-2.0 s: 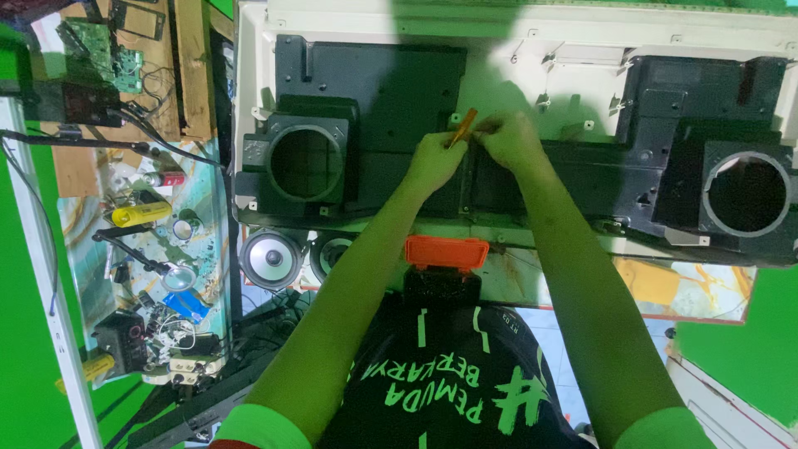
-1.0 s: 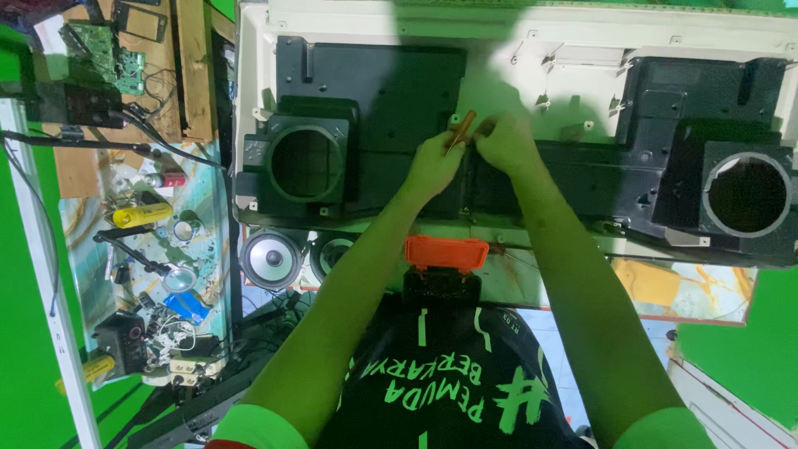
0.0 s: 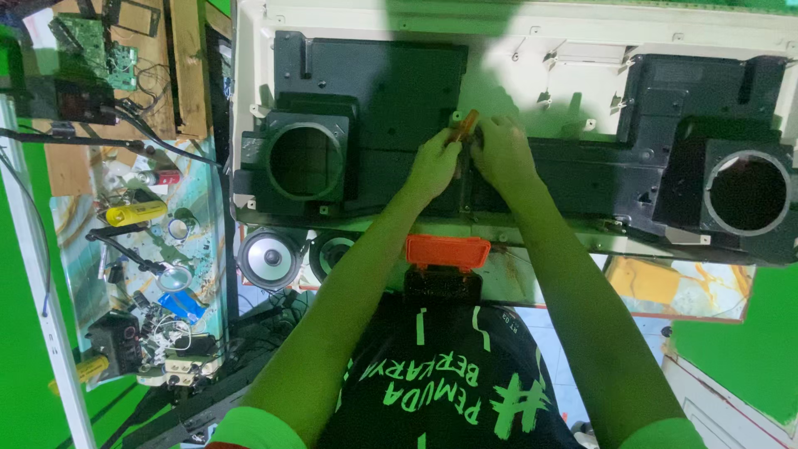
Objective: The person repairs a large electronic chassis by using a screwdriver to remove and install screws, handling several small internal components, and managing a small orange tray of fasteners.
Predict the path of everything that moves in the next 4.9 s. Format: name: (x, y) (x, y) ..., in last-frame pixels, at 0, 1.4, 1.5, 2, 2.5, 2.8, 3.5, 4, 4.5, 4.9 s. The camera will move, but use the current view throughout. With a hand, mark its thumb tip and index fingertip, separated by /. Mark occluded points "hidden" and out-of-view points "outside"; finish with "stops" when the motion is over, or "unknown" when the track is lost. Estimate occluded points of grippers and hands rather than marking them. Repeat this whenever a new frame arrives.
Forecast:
long orange-handled screwdriver: (459, 133) (463, 135) (463, 137) (465, 134) (465, 135) (465, 135) (463, 135) (465, 133) (491, 128) (515, 135)
small black screwdriver: hidden (490, 123) (491, 124) (493, 122) (491, 124) (490, 124) (489, 123) (494, 123) (514, 145) (540, 155)
left hand: (456, 144)/(464, 137) (457, 118)/(464, 155) (456, 123)/(469, 149) (456, 123)/(462, 151) (460, 127)/(461, 140) (457, 136)/(459, 127) (458, 141)/(461, 123) (454, 130)/(459, 147) (484, 132)/(482, 121) (485, 157)/(484, 147)
right hand: (476, 138)/(480, 129) (479, 132)/(486, 125) (478, 132)/(486, 124) (479, 133)/(484, 124) (474, 130)/(485, 121) (477, 132)/(485, 126) (478, 133)/(483, 124) (479, 128)/(482, 120) (494, 139)/(492, 132) (515, 136)/(504, 145)

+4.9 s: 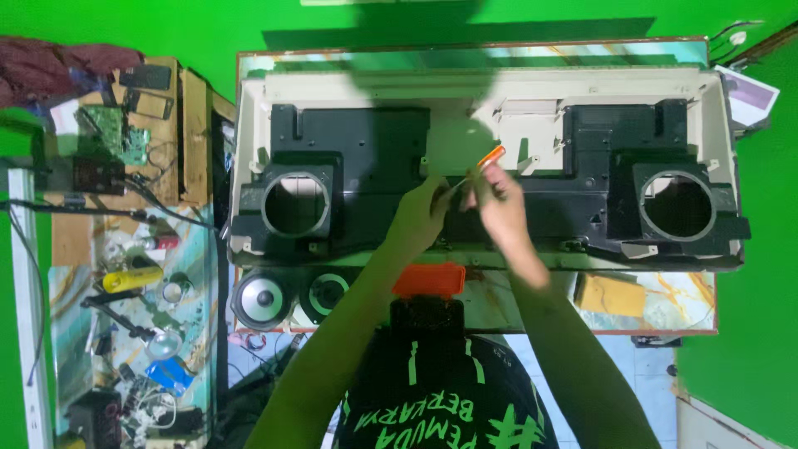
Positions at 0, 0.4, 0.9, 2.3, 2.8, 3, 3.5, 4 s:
long orange-handled screwdriver: (471, 173) (487, 188) (530, 185) (512, 162) (493, 169) (483, 167) (470, 162) (464, 159)
small black screwdriver: (495, 188) (488, 201) (502, 200) (473, 178) (466, 179) (461, 180) (472, 178) (485, 176)
left hand: (448, 192)/(447, 184) (450, 202)/(457, 185) (455, 198)/(463, 186) (443, 183)/(438, 181) (443, 179)/(440, 176) (443, 181)/(440, 176) (448, 170)/(444, 148) (475, 165)/(474, 142)
right hand: (471, 175)/(465, 183) (470, 192)/(467, 188) (485, 190)/(479, 187) (460, 175)/(464, 169) (454, 177)/(457, 169) (455, 179)/(455, 174) (452, 180)/(453, 178) (481, 177)/(477, 166)

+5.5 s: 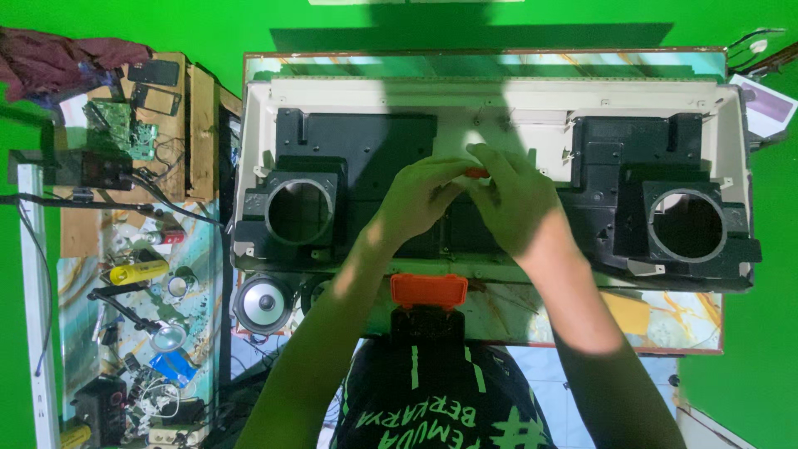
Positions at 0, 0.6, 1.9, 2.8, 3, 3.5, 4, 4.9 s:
long orange-handled screwdriver: (471, 175) (465, 174) (463, 177) (458, 175) (457, 176) (453, 184) stops
left hand: (466, 186)/(478, 165) (462, 181)/(469, 164) (470, 192)/(472, 161) (468, 185)/(473, 157) (465, 189)/(472, 163) (457, 192)/(466, 179) (461, 190)/(469, 163) (468, 195)/(469, 175)

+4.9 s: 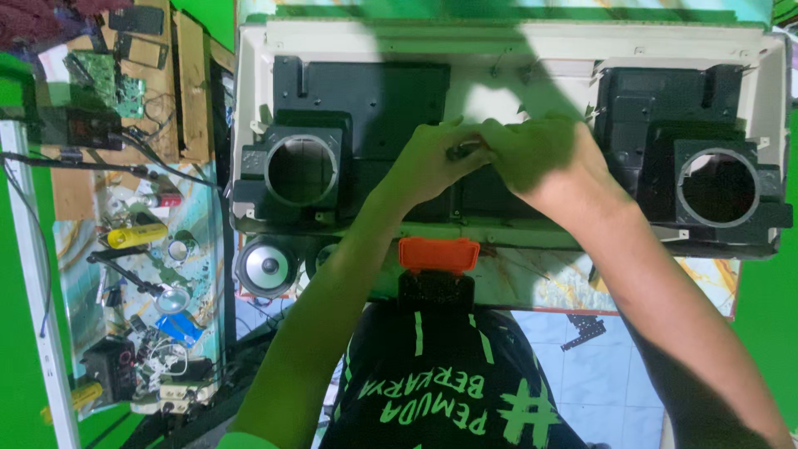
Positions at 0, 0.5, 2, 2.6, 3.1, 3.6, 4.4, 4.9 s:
right hand: (492, 150)/(495, 140) (483, 143)/(495, 134) (493, 160)/(502, 144) (508, 149)/(500, 140) (495, 148)/(496, 134) (475, 159)/(482, 131) (489, 156)/(477, 137) (490, 152)/(478, 135)

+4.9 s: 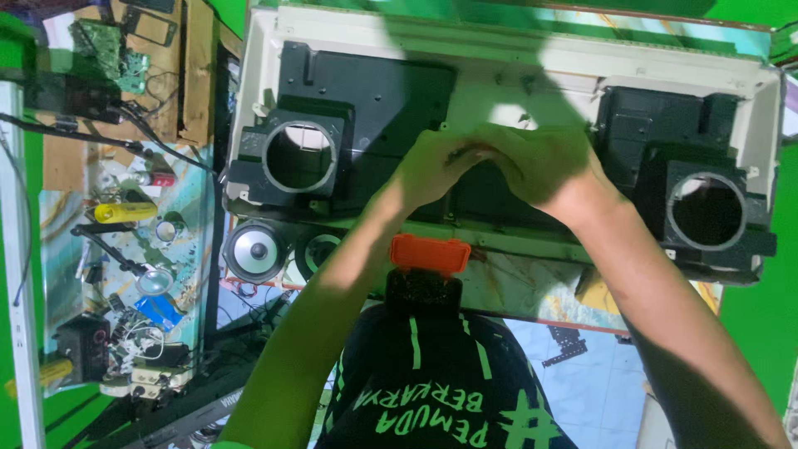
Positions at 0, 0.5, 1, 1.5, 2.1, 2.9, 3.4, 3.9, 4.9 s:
long orange-handled screwdriver: (479, 151) (490, 132) (488, 140) (485, 144) (483, 142) (494, 143) (487, 142) (488, 134) (473, 141)
left hand: (487, 155)/(496, 140) (489, 144)/(500, 121) (482, 148)/(495, 136) (479, 150)/(485, 125) (482, 152)/(495, 135) (490, 151)/(500, 129) (487, 151)/(499, 134) (489, 149)/(502, 116) (480, 152)/(494, 133)
right hand: (491, 149)/(481, 131) (501, 141)/(500, 121) (487, 142)/(501, 124) (493, 152)/(505, 143) (492, 157)/(510, 137) (493, 142)/(501, 141) (501, 149)/(504, 139) (493, 135)/(508, 129) (482, 140)/(497, 138)

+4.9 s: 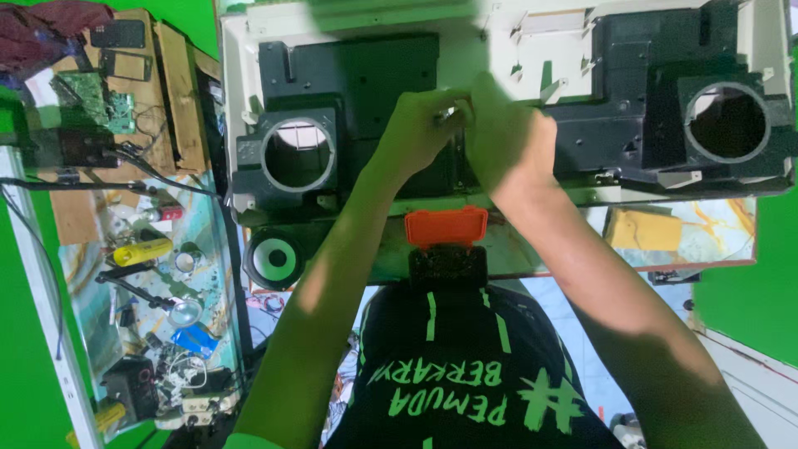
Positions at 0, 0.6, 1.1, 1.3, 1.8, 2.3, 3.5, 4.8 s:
long orange-handled screwdriver: (456, 109) (478, 110) (469, 177) (477, 198) (444, 232) (419, 249) (413, 235) (476, 188)
small black screwdriver: hidden hidden hidden hidden (508, 255) (484, 288) hidden (519, 223)
left hand: (466, 119)/(476, 97) (472, 124)/(479, 108) (465, 189)/(463, 178) (467, 212)/(467, 198) (436, 259)/(434, 264) (419, 277)/(406, 259) (411, 262)/(402, 248) (479, 220)/(480, 210)
right hand: (466, 105)/(480, 100) (482, 108)/(502, 103) (536, 152)/(542, 149) (531, 180)/(529, 171) (491, 252)/(487, 245) (476, 279)/(473, 270) (448, 269)/(436, 258) (498, 226)/(496, 219)

